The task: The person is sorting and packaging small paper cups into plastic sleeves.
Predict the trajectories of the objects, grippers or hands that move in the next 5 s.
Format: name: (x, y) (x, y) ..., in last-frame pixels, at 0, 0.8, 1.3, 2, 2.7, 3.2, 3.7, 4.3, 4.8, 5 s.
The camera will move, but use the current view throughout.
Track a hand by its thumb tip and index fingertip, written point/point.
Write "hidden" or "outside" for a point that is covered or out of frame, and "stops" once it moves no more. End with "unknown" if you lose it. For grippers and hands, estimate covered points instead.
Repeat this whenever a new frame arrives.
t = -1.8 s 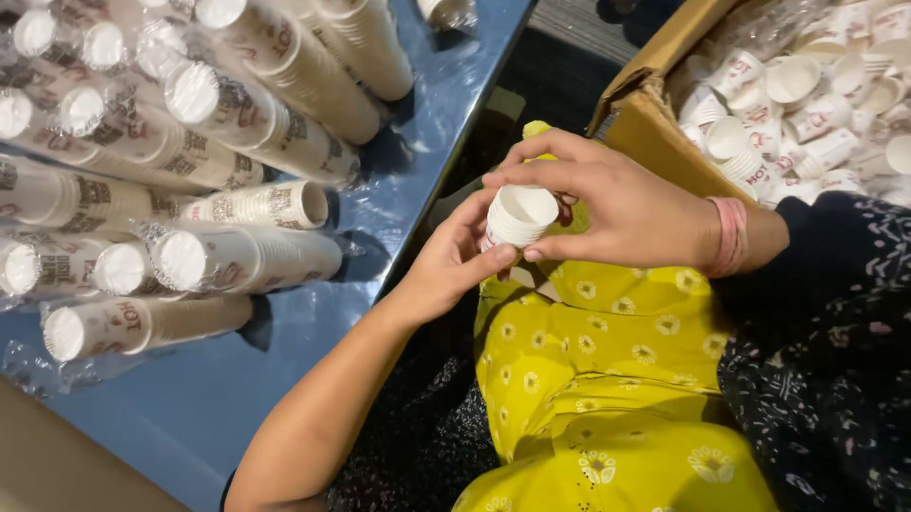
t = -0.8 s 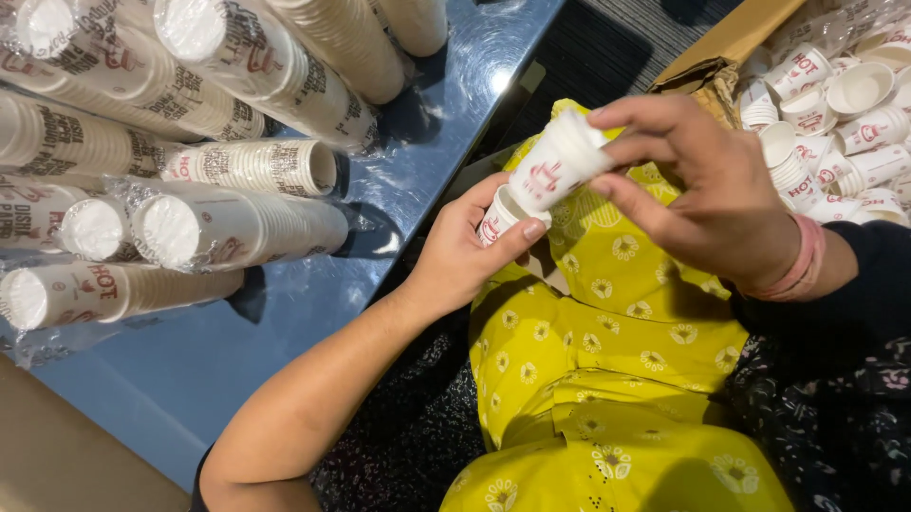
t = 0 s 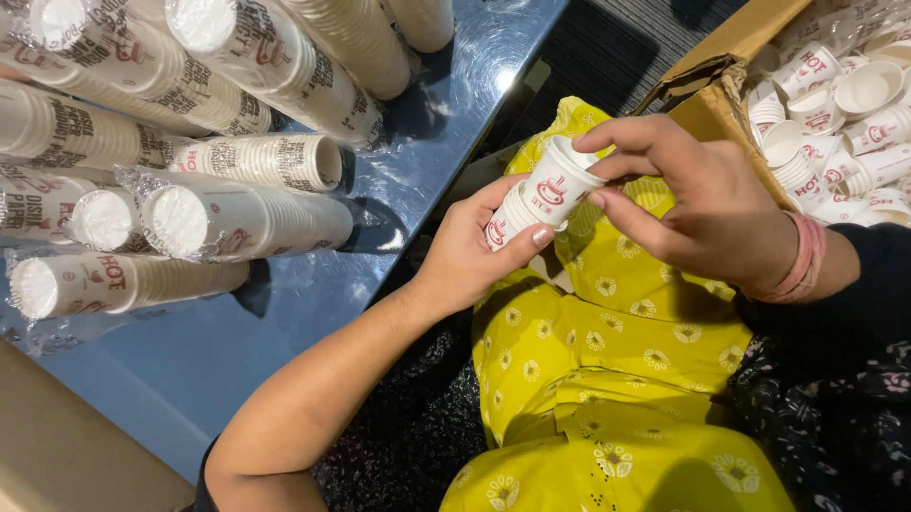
stack of white paper cups: (535, 202) (527, 213) (516, 187) (526, 188) (528, 185) (525, 182) (514, 176) (522, 166) (499, 166) (497, 166)
short stack of white paper cups: hidden hidden hidden hidden hidden hidden outside outside (541, 18) (537, 17)
white paper cup with red print: hidden hidden hidden hidden hidden (753, 117) (719, 88) (621, 8) (524, 118) (521, 119)
left hand: (549, 237)/(552, 186) (548, 242)/(554, 193) (536, 195)/(536, 158) (549, 199)/(552, 162) (548, 201)/(550, 152) (550, 197)/(547, 151) (539, 189)/(537, 144) (549, 183)/(544, 133) (527, 170)/(522, 123) (524, 169)/(518, 125)
right hand: (599, 206)/(584, 151) (587, 221)/(551, 181) (902, 41)/(906, 16) (866, 37)/(863, 33) (839, 26)/(802, 18) (767, 169)/(740, 123) outside outside (529, 119)/(522, 44) (525, 126)/(520, 39)

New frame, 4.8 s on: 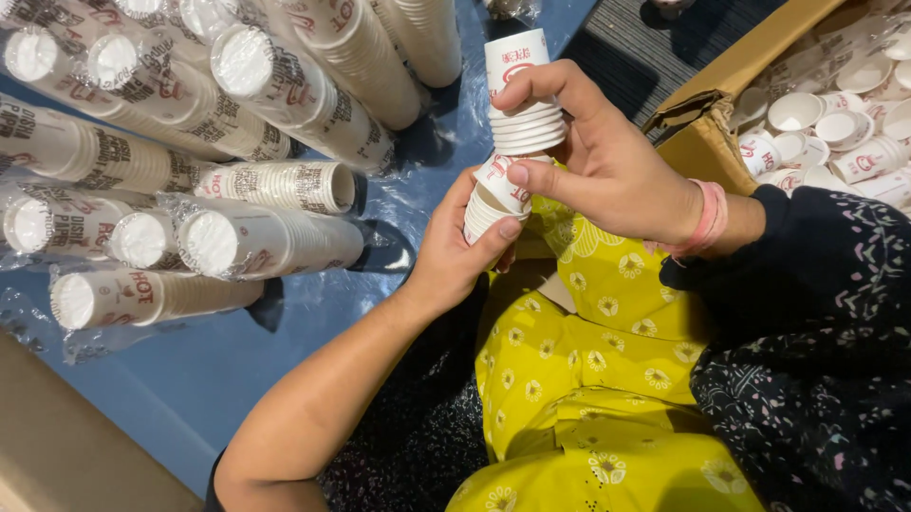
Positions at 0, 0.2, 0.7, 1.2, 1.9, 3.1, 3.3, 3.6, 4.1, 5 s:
stack of white paper cups: (491, 216) (489, 216) (474, 207) (467, 203) (478, 209) (480, 218) (485, 224) (488, 221) (484, 190) (488, 208)
short stack of white paper cups: (522, 94) (519, 93) (528, 78) (548, 59) (542, 70) (521, 136) (520, 167) (511, 188) hidden hidden
white paper cup with red print: (510, 179) (506, 180) (506, 168) (493, 150) (482, 178) hidden hidden hidden hidden hidden
left hand: (516, 222)/(514, 176) (514, 221)/(510, 178) (495, 214)/(491, 166) (493, 209)/(461, 166) (516, 218)/(479, 160) (487, 208)/(479, 189) (491, 212)/(484, 161) (495, 211)/(496, 162) (478, 195)/(488, 156) (478, 198)/(502, 167)
right hand: (514, 179)/(506, 115) (511, 185)/(503, 112) (528, 172)/(528, 105) (522, 175)/(545, 68) (517, 178)/(537, 92) (530, 180)/(518, 135) (529, 197)/(512, 126) (542, 206)/(493, 191) (522, 195)/(489, 109) (517, 206)/(467, 160)

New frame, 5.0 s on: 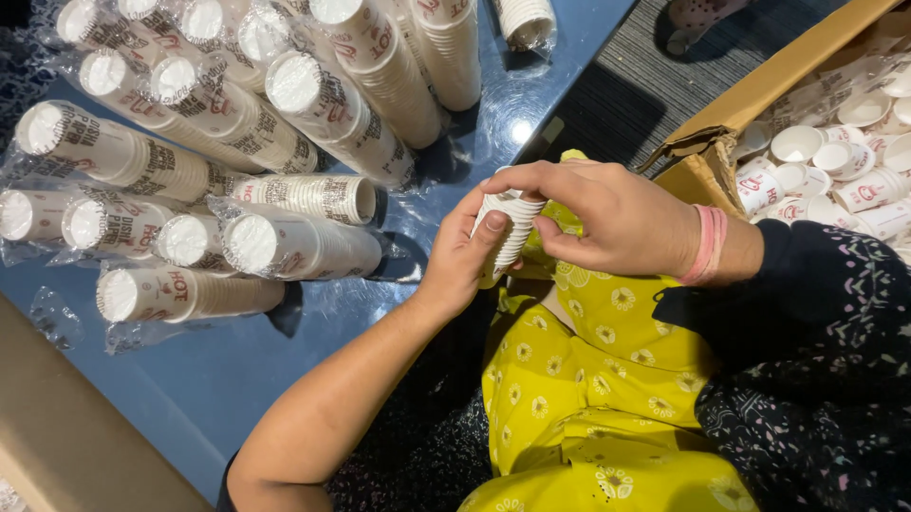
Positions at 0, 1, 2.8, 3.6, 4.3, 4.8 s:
stack of white paper cups: (505, 225) (510, 228) (514, 222) (514, 229) (562, 254) (539, 247)
left hand: (496, 215)/(519, 188) (500, 217)/(519, 188) (511, 210)/(513, 157) (520, 216)/(519, 164) (562, 275)/(567, 203) (543, 248)/(548, 194)
right hand: (533, 223)/(489, 178) (545, 212)/(505, 160) unknown

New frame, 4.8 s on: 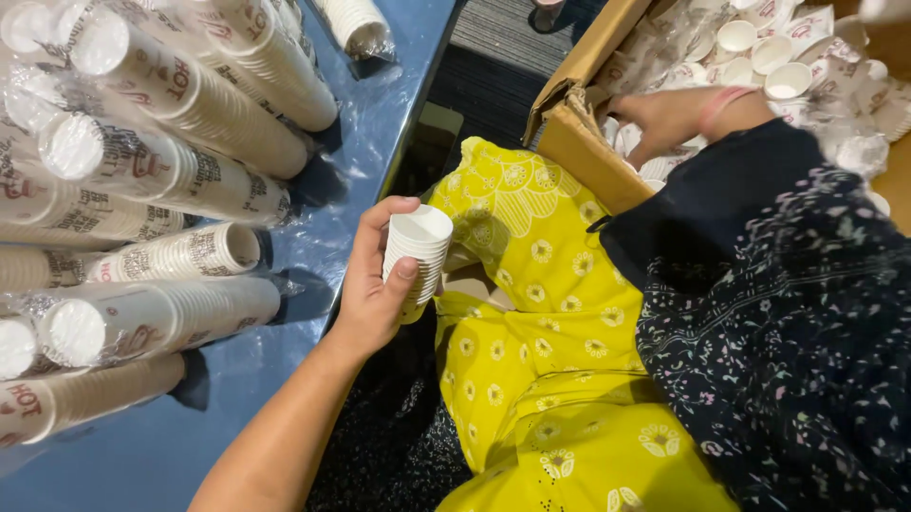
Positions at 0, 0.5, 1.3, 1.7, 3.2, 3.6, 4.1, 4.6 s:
stack of white paper cups: (416, 259) (415, 256) (414, 261) (420, 255) (437, 261) (436, 258) (456, 283) (437, 269)
white paper cup with red print: hidden (719, 17) (449, 204) (438, 184) hidden hidden hidden hidden
white paper cup with red print: hidden hidden hidden hidden hidden (449, 202) (473, 259) hidden
left hand: (414, 262)/(411, 203) (414, 258)/(413, 200) (422, 271)/(420, 205) (424, 271)/(387, 185) (447, 267)/(435, 206) (445, 272)/(412, 184) (469, 303)/(465, 230) (442, 269)/(436, 213)
right hand: (635, 147)/(622, 106) (680, 45)/(687, 41) (444, 231)/(450, 186) (444, 224)/(454, 186) (670, 36)/(675, 24) (471, 226)/(454, 211) (501, 286)/(472, 279) (665, 17)/outside

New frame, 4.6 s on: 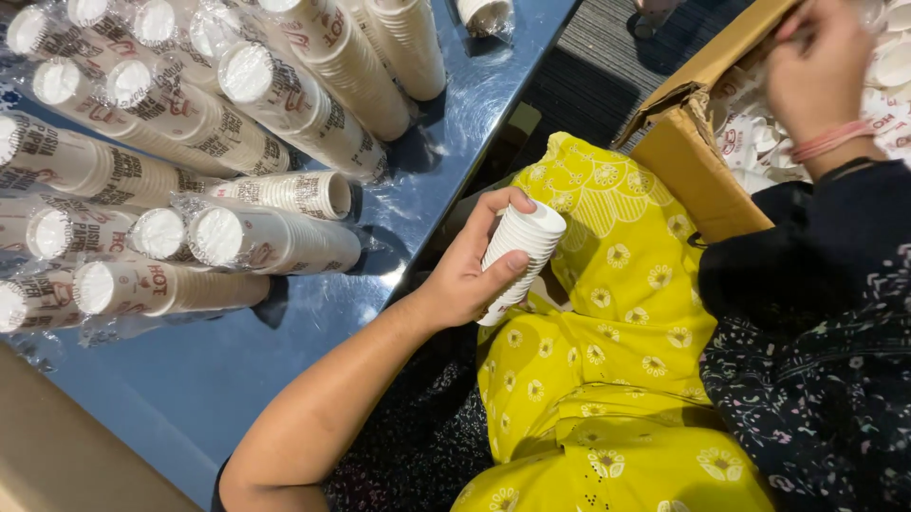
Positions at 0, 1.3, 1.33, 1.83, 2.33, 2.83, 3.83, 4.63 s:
stack of white paper cups: (518, 257) (500, 246) (500, 245) (497, 242) (482, 223) (486, 230) (493, 240) (458, 133)
a few nested paper cups: hidden (788, 12) (788, 12) (512, 182) (489, 167) (500, 164) hidden hidden
left hand: (526, 258)/(528, 204) (509, 238)/(501, 182) (509, 236)/(500, 181) (504, 241)/(479, 165) (484, 229)/(451, 154) (489, 235)/(460, 164) (489, 234)/(473, 159) (446, 217)/(449, 177)
right hand: (786, 62)/(790, 43) (808, 121)/(792, 78) (808, 121)/(792, 78) (553, 172)/(485, 164) (525, 176)/(514, 162) (528, 176)/(522, 160) (542, 193)/(495, 184) (450, 171)/(443, 98)

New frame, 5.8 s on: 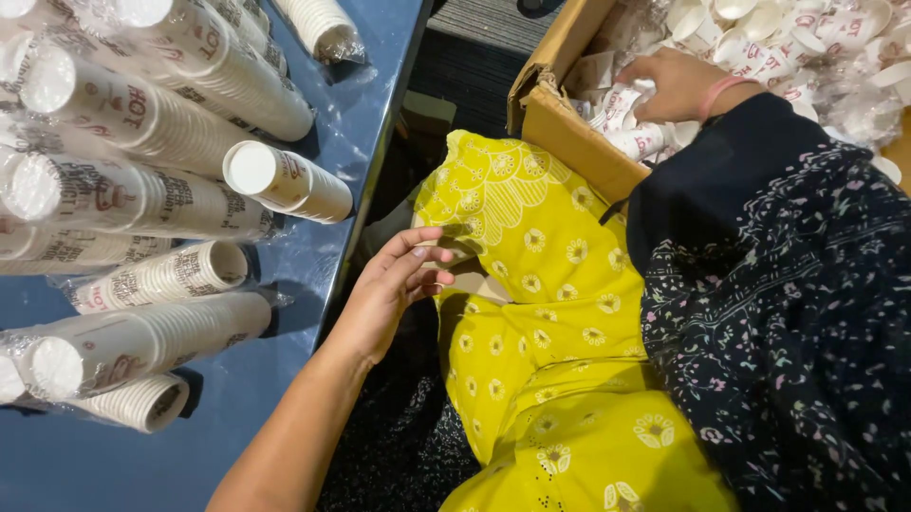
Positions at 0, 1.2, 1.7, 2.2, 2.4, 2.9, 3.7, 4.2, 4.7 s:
loosely nested paper cups: hidden (674, 95) (669, 53) outside (495, 133) (420, 286) (484, 96) (402, 164) (386, 181)
small stack of paper cups printed HOT: hidden hidden hidden hidden (438, 90) (388, 267) (355, 243) (204, 258) (226, 196)
left hand: (422, 248)/(439, 234) (412, 241)/(429, 227) (414, 245)/(431, 234) (414, 250)/(431, 226) (367, 259)/(410, 203) (398, 259)/(438, 235) (384, 294)/(335, 196) (267, 249)/(124, 276) (289, 202)/(166, 193)
right hand: (639, 110)/(624, 70) (670, 86)/(668, 55) (688, 65)/(696, 31) outside (510, 171)/(441, 81) (437, 319)/(355, 264) (470, 122)/(445, 79) (387, 200)/(372, 146) (376, 220)/(358, 173)

